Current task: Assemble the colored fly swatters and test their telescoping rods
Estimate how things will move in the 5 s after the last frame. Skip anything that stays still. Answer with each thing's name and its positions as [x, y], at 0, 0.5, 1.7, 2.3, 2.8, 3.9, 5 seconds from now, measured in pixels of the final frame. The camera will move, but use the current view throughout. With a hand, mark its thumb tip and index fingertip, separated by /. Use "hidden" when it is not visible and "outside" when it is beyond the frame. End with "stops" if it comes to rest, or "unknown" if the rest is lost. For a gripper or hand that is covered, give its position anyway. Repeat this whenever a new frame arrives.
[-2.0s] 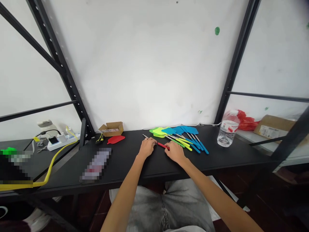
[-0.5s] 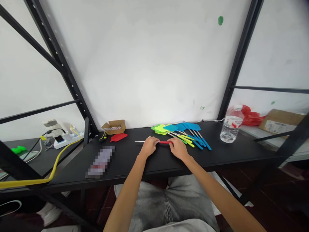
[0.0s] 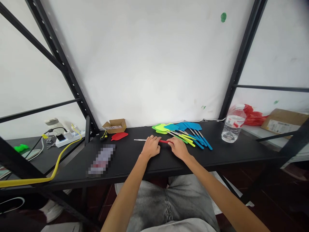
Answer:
red-handled telescoping rod: [161, 141] [163, 142] [166, 136] [163, 138] [162, 140] [161, 141] [154, 147]
red fly swatter head: [119, 136] [119, 136] [153, 168] [135, 134] [133, 134] [134, 131] [136, 127]
left hand: [158, 146]/[163, 139] [158, 144]/[163, 135] [150, 179]/[153, 167] [135, 133]/[135, 132] [133, 133]/[133, 132] [136, 132]/[136, 131] [146, 132]/[147, 132]

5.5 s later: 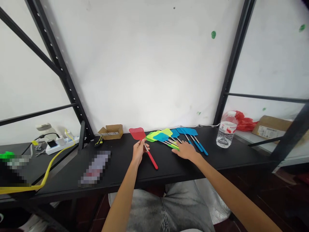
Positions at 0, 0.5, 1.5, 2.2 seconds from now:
red-handled telescoping rod: [151, 157] [150, 157] [151, 159] [135, 159]
red fly swatter head: [138, 133] [137, 133] [140, 134] [141, 125]
bunch of blue and green fly swatters: [175, 138] [167, 140] [157, 144] [142, 145]
right hand: [172, 149]/[176, 141] [154, 155]/[161, 144] [160, 151]/[162, 145] [148, 139]/[144, 140]

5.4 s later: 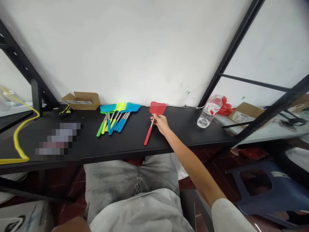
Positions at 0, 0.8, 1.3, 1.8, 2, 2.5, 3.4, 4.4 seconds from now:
red-handled telescoping rod: [150, 131] [151, 129] [152, 129] [152, 127] [149, 128] [147, 128] [141, 129] [137, 126]
red fly swatter head: [157, 108] [160, 106] [161, 107] [162, 106] [163, 105] [163, 104] [172, 99] [167, 99]
right hand: [153, 113]/[153, 114] [156, 112]/[155, 112] [156, 112]/[155, 113] [157, 112]/[156, 112] [157, 110]/[156, 112] [157, 110]/[156, 111] [164, 105]/[164, 106] [153, 106]/[151, 111]

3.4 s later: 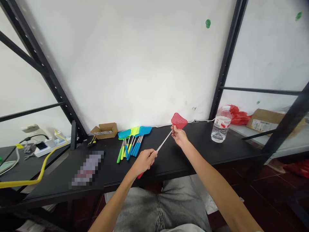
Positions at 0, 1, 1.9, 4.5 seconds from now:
red-handled telescoping rod: [155, 153] [151, 150] [141, 168] [138, 144]
red fly swatter head: [179, 121] [174, 121] [184, 119] [197, 128]
left hand: [157, 152]/[156, 159] [152, 152]/[150, 160] [121, 192]/[120, 195] [89, 154]/[91, 152]
right hand: [173, 126]/[173, 126] [163, 129]/[162, 134] [176, 124]/[176, 126] [193, 126]/[187, 127]

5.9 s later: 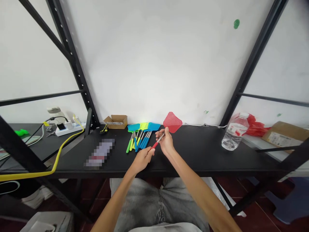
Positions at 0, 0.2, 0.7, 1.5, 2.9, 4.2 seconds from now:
red-handled telescoping rod: [156, 144] [151, 142] [197, 137] [197, 141] [205, 144] [205, 144]
red fly swatter head: [172, 122] [165, 116] [187, 122] [187, 131] stops
blue fly swatter: hidden hidden hidden [146, 134] [162, 139] [168, 148]
left hand: [155, 149]/[154, 157] [153, 148]/[154, 155] [151, 150]/[153, 149] [142, 143]/[142, 143] [161, 141]/[161, 148] [148, 172]/[142, 183]
right hand: [168, 126]/[162, 132] [157, 132]/[153, 134] [195, 135]/[195, 133] [192, 139]/[191, 139] [164, 129]/[163, 132] [188, 124]/[187, 125]

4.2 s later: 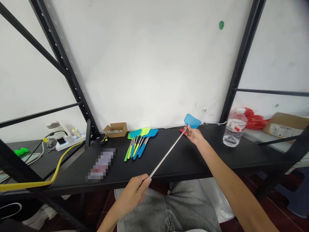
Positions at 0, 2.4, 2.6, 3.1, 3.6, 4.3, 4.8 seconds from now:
blue fly swatter: [169, 151] [174, 153] [175, 141] [182, 116] [185, 117] [181, 121] [171, 126]
left hand: [151, 178]/[146, 191] [146, 202]/[146, 201] [148, 177]/[145, 185] [166, 155]/[159, 163] [157, 156]/[150, 165] [155, 156]/[149, 165] [155, 155]/[149, 164]
right hand: [187, 125]/[187, 126] [198, 115]/[196, 117] [200, 111]/[197, 113] [190, 97]/[187, 100] [212, 83]/[208, 85] [204, 92]/[199, 95] [184, 106]/[178, 113]

